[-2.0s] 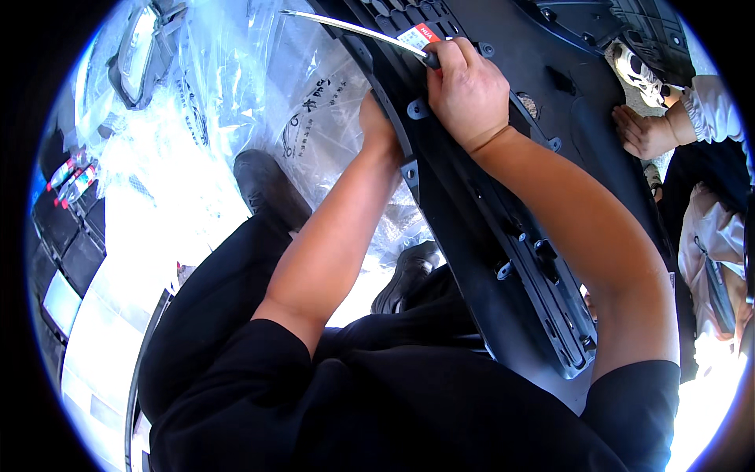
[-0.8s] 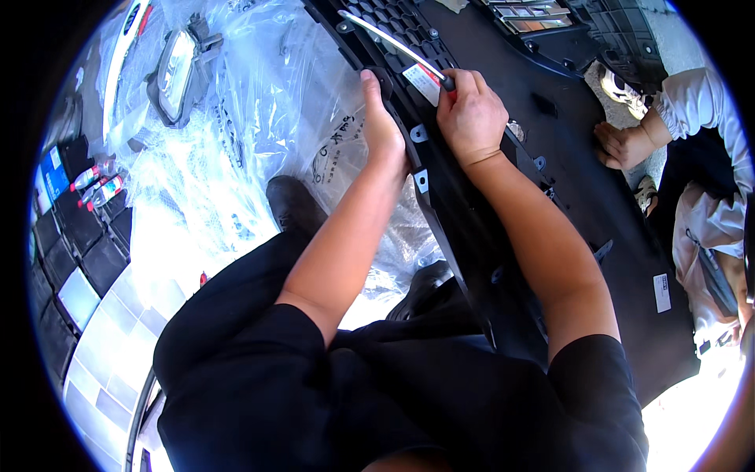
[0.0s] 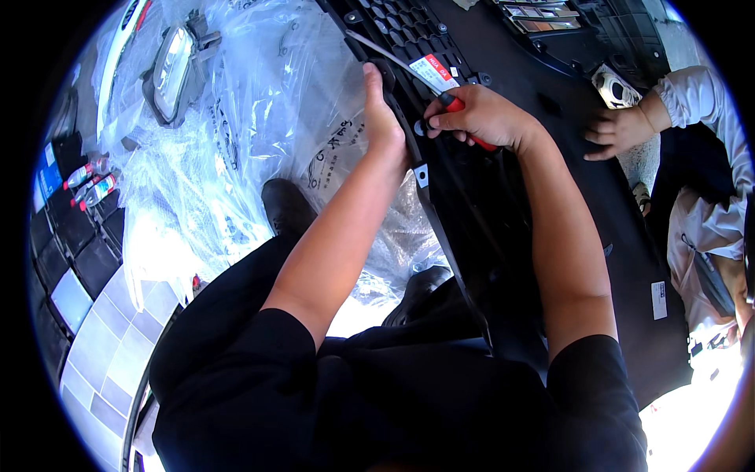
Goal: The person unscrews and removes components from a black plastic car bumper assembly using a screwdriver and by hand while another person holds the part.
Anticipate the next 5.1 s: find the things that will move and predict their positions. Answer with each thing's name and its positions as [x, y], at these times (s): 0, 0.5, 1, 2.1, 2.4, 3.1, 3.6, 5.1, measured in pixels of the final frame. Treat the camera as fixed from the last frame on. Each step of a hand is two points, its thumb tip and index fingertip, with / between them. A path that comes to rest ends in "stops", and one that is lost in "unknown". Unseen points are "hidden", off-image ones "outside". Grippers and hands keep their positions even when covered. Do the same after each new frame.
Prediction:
red-handled screwdriver: [441, 97] [441, 96] [435, 97] [438, 104] [438, 117] [438, 121] [434, 118] [516, 143]
left hand: [360, 68]/[418, 72] [352, 83]/[424, 83] [353, 79]/[423, 100] [362, 80]/[423, 84] [369, 82]/[417, 81] [375, 77]/[429, 66] [375, 82]/[429, 75] [385, 79]/[433, 71]
right hand: [432, 122]/[430, 120] [430, 125]/[430, 123] [426, 125]/[425, 122] [429, 129]/[434, 126] [432, 129]/[439, 123] [435, 135]/[445, 124] [428, 129]/[444, 121] [573, 168]/[550, 137]

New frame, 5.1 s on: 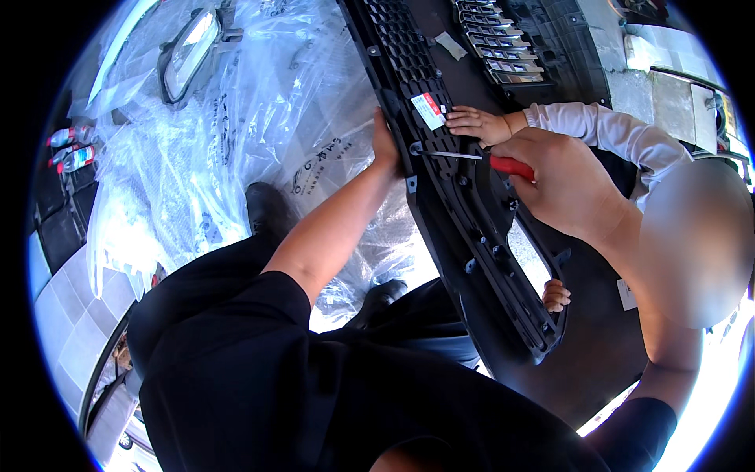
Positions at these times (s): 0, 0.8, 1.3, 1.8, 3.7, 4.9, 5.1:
red-handled screwdriver: [484, 158] [483, 153] [484, 153] [466, 147] [480, 153] stops
left hand: [374, 108]/[413, 108] [375, 110]/[413, 109] [376, 110]/[415, 108] [375, 109]/[411, 110] [381, 114]/[408, 119] [382, 120]/[405, 124] [387, 119]/[412, 120]
right hand: [522, 174]/[507, 154] [525, 168]/[507, 148] [526, 167]/[509, 151] [486, 155]/[490, 142] [513, 168]/[510, 155] [492, 167]/[489, 161] [502, 167]/[495, 151]

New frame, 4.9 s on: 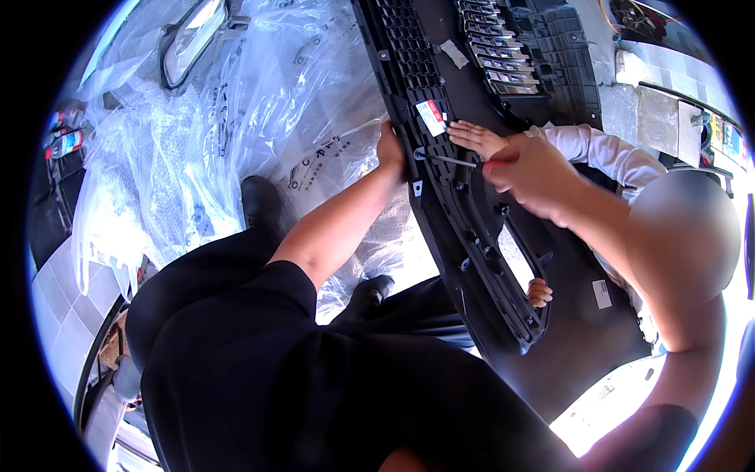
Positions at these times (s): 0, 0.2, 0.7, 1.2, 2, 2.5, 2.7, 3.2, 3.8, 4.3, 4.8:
red-handled screwdriver: [478, 166] [483, 168] [479, 163] [484, 166] [471, 165] [470, 166] [462, 159] [470, 160] [460, 165] [480, 173] [576, 352]
left hand: [386, 121]/[407, 126] [392, 120]/[415, 123] [390, 121]/[410, 123] [395, 121]/[416, 125] [389, 121]/[410, 123] [388, 124]/[408, 124] [389, 125]/[409, 126] [387, 130]/[406, 131] [391, 127]/[410, 129] [398, 120]/[413, 117] [369, 129]/[364, 140]
right hand: [496, 179]/[492, 173] [506, 180]/[500, 165] [504, 181]/[506, 166] [500, 185]/[502, 178] [497, 180]/[487, 160] [484, 177]/[485, 166] [493, 178]/[485, 165] [478, 175]/[482, 174] [482, 191]/[476, 179] [500, 188]/[495, 178] [583, 370]/[587, 353]

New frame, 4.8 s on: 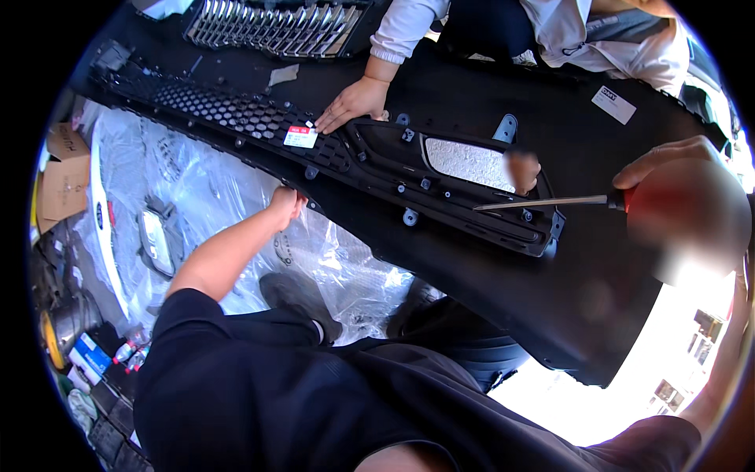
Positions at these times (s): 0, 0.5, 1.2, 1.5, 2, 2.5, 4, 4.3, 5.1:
red-handled screwdriver: [609, 199] [591, 217] [598, 197] [609, 184] [629, 210] [606, 202] [411, 66] [438, 35] [457, 40]
left hand: [301, 181]/[307, 190] [276, 184]/[282, 189] [431, 132]/[443, 132] [432, 141]/[443, 141] [440, 175]/[458, 185] [448, 166]/[450, 175] [404, 48]/[423, 53] [410, 50]/[428, 58] [420, 53]/[437, 68]
right hand: [642, 219]/[629, 187] [616, 223]/[601, 202] [621, 209]/[610, 186] [628, 207]/[625, 183] [632, 250]/[637, 210] [620, 231]/[618, 200] [411, 86]/[423, 74] [417, 57]/[436, 60] [433, 58]/[446, 64]

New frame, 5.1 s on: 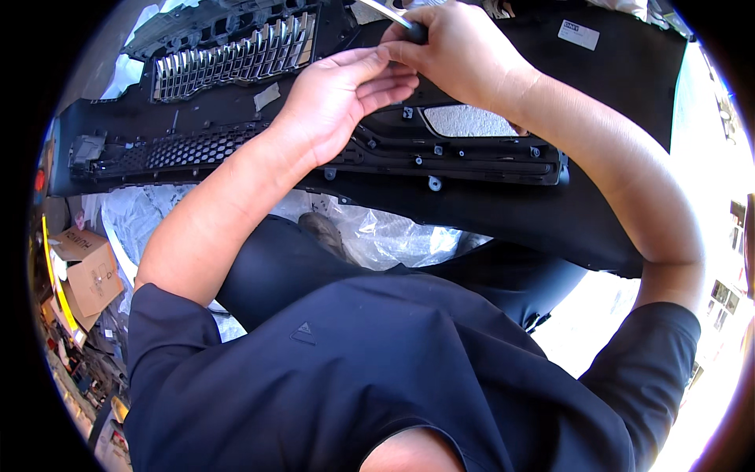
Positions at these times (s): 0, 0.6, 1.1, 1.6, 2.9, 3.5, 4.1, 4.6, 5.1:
red-handled screwdriver: [409, 26] [402, 17] [406, 16] [431, 38] [421, 66] [424, 76] [422, 70] [415, 91] [420, 95]
small dark screw: hidden hidden [374, 50] [411, 73] [413, 88] [418, 98] [414, 94] [409, 110] [411, 113]
left hand: [382, 52]/[401, 56] [366, 38]/[391, 36] [372, 44]/[392, 45] [384, 69]/[409, 69] [397, 111]/[397, 111] [400, 115]/[399, 117] [401, 115]/[411, 115] stops
right hand: [395, 52]/[408, 50] [368, 40]/[392, 33] [379, 53]/[386, 46] [423, 70]/[423, 66] [419, 88]/[422, 87] [419, 98]/[421, 96] [415, 91]/[417, 90] [412, 109]/[411, 107] [416, 110]/[418, 107]

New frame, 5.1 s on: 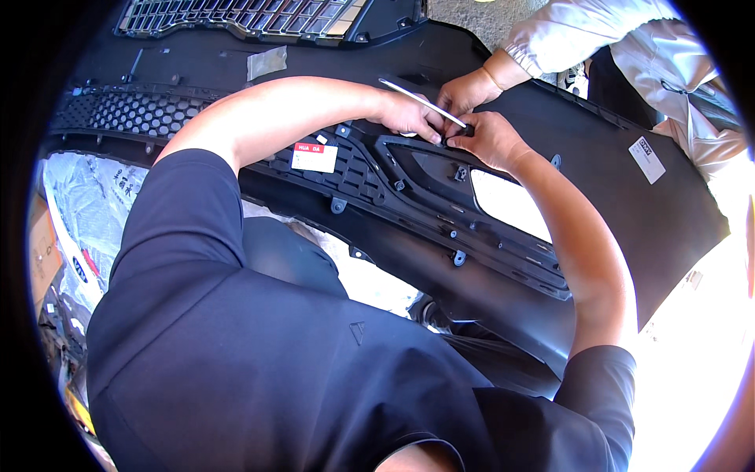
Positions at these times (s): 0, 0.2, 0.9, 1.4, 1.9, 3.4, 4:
red-handled screwdriver: [464, 126] [463, 128] [472, 130] [464, 133] [463, 133] [522, 168] [524, 170]
right hand: [454, 143]/[455, 138] [451, 145]/[455, 141] [456, 146]/[459, 141] [452, 148]/[455, 142] [448, 145]/[456, 142] [546, 185]/[540, 169] [547, 185]/[541, 170]

